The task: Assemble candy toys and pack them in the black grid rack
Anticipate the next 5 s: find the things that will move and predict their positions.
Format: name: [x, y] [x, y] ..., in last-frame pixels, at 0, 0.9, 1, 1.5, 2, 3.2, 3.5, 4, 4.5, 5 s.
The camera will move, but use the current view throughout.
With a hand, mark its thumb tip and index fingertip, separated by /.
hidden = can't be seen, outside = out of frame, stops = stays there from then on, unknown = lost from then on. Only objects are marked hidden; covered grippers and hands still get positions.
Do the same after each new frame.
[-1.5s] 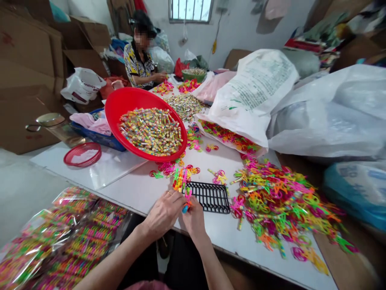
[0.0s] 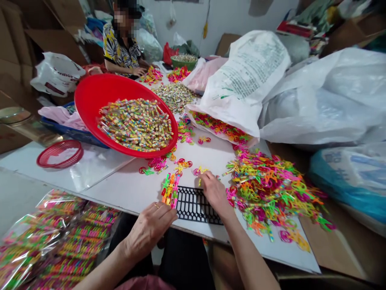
black grid rack: [192, 205] [202, 209] [205, 207] [197, 209] [195, 192] [194, 207] [193, 206] [187, 199] [198, 198] [199, 197]
yellow candy toy with pink wheel: [201, 173] [186, 194] [185, 189] hidden hidden hidden hidden hidden hidden hidden
pink candy toy with magenta wheels: [232, 196] [232, 196] [232, 196] [233, 200] [187, 202] [177, 203] hidden hidden hidden hidden
yellow and green candy toy: hidden hidden hidden hidden hidden [211, 171] [212, 172] [197, 181] [184, 182] [177, 183]
left hand: [174, 220]/[179, 217] [185, 194]/[188, 184] [185, 193]/[188, 186] [181, 192]/[185, 191] [177, 177]/[179, 173] [176, 218]/[179, 211] [180, 187]/[181, 189] [175, 182]/[181, 182] [180, 186]/[184, 176] [182, 186]/[183, 177]
right hand: [202, 180]/[198, 178] [184, 196]/[181, 192] [182, 195]/[180, 191] [235, 200]/[230, 195] [186, 192]/[180, 197] [216, 181]/[209, 181] [213, 176]/[215, 177] [187, 190]/[185, 186] [179, 185]/[176, 180] [178, 187]/[174, 180]

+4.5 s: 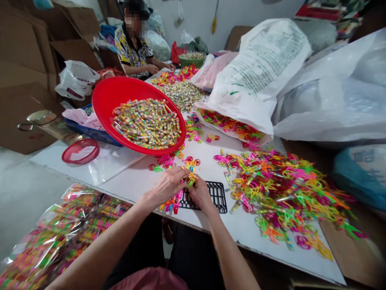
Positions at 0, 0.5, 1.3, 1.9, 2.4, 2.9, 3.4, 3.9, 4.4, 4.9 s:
black grid rack: [205, 196] [206, 194] [200, 199] [189, 184] [196, 188] [194, 192] [195, 192] [198, 190] [197, 190] [200, 192]
pink candy toy with red wheels: [221, 160] [221, 160] [222, 156] [209, 172] [185, 193] [178, 196] [177, 197] [181, 198] [179, 194] [178, 194]
left hand: [187, 183]/[191, 173] [189, 183]/[190, 174] [189, 186]/[192, 186] [185, 169]/[184, 171] [184, 201]/[187, 195] [158, 187]/[162, 182] [176, 177]/[180, 177] [173, 178]/[178, 181] [173, 175]/[181, 172] [184, 176]/[186, 177]
right hand: [186, 182]/[184, 177] [185, 184]/[182, 178] [219, 150]/[218, 147] [200, 177]/[198, 177] [185, 198]/[179, 193] [181, 198]/[180, 200] [183, 203]/[182, 203] [187, 205]/[183, 204] [185, 201]/[181, 200] [183, 198]/[180, 197]

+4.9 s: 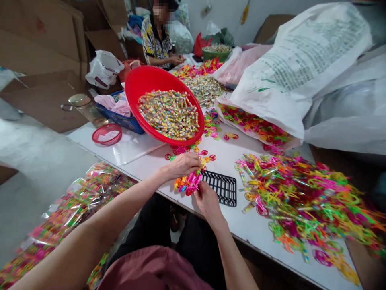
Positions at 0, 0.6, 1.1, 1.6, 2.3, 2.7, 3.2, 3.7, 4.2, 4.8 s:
black grid rack: [215, 186] [211, 186] [212, 186] [213, 185] [209, 179] [210, 178] [207, 175] [208, 177] stops
left hand: [201, 168]/[203, 169] [182, 193]/[181, 193] [180, 193]/[180, 192] [183, 185]/[181, 193] [187, 193]/[186, 195] [189, 195]/[186, 192] [183, 187]/[187, 176] [190, 184]/[197, 186] [189, 191]/[191, 184] [192, 184]/[189, 184]
right hand: [196, 189]/[193, 188] [195, 191]/[193, 190] [197, 191]/[196, 186] [190, 187]/[189, 181] [193, 188]/[192, 179] [192, 184]/[186, 183] [197, 187]/[197, 181] [198, 189]/[196, 182] [197, 187]/[194, 185] [197, 191]/[198, 179]

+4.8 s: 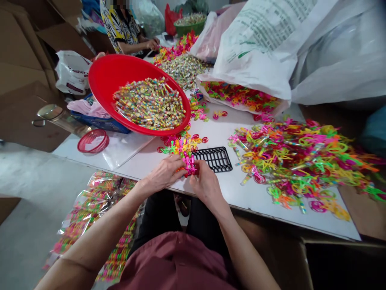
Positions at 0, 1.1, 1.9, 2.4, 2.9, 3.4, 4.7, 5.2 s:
pink candy toy with red wheels: [191, 166] [187, 164] [190, 161] [183, 159] [209, 185] [218, 192] [208, 200] [217, 189]
small red toy wheel: hidden [238, 171] [238, 171] [238, 171] [240, 173] [229, 188] hidden hidden
left hand: [188, 169]/[186, 170] [188, 166]/[187, 166] [192, 166]/[190, 166] [188, 164]/[190, 153] [218, 183]/[213, 180] [221, 186]/[217, 183] [213, 198]/[214, 198] [218, 191]/[217, 183]
right hand: [195, 175]/[194, 163] [193, 180]/[192, 174] [195, 168]/[192, 165] [207, 169]/[207, 170] [241, 179]/[232, 173] [227, 190]/[227, 186] [214, 197]/[214, 198] [229, 185]/[227, 189]

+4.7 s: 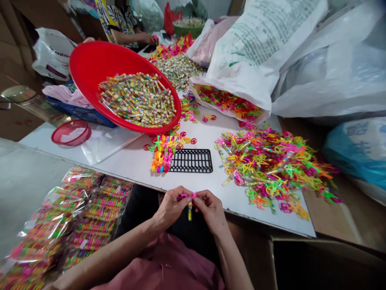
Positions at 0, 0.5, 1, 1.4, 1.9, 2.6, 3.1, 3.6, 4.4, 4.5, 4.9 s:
black grid rack: [185, 160] [185, 160] [186, 161] [188, 160] [187, 160] [186, 160] [186, 160] [184, 156] [182, 152] stops
pink candy toy with red wheels: [189, 200] [198, 189] [174, 168] [168, 160] [168, 159] [165, 162] [167, 161] [165, 160] [166, 157] stops
left hand: [193, 197]/[195, 198] [199, 191]/[199, 184] [146, 164]/[151, 157] [162, 161]/[171, 160] [161, 160]/[169, 160] [157, 161]/[169, 155] [156, 163]/[168, 150] [155, 166]/[167, 156] [156, 166]/[167, 146] [153, 165]/[164, 144] [153, 163]/[161, 142]
right hand: [194, 197]/[195, 198] [209, 186]/[207, 189] [176, 169]/[175, 166] [170, 165]/[168, 165] [169, 164]/[168, 166] [159, 166]/[169, 154] [164, 168]/[172, 154] [166, 174]/[167, 154] [166, 172]/[168, 157] [163, 171]/[163, 157] [161, 172]/[165, 157]

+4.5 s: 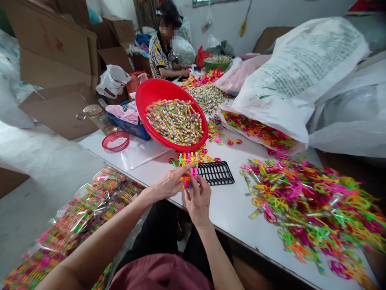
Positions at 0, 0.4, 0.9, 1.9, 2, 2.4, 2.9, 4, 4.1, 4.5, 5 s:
black grid rack: [209, 173] [208, 174] [209, 173] [209, 171] [209, 171] [205, 172] [204, 184] [207, 187] stops
pink candy toy with red wheels: [194, 175] [193, 174] [193, 177] [194, 176] [195, 176] [190, 179] [185, 183] stops
left hand: [183, 181]/[196, 164] [183, 180]/[194, 161] [188, 180]/[197, 166] [194, 182]/[196, 175] [195, 182]/[195, 179] [188, 180]/[189, 182] [167, 184]/[168, 177] [181, 195]/[178, 193] [181, 194]/[179, 192] [166, 185]/[169, 176] [175, 183]/[177, 185]
right hand: [189, 189]/[192, 176] [187, 189]/[194, 175] [189, 188]/[198, 176] [198, 186]/[195, 172] [198, 186]/[199, 173] [189, 184]/[187, 184] [188, 187]/[185, 189] stops

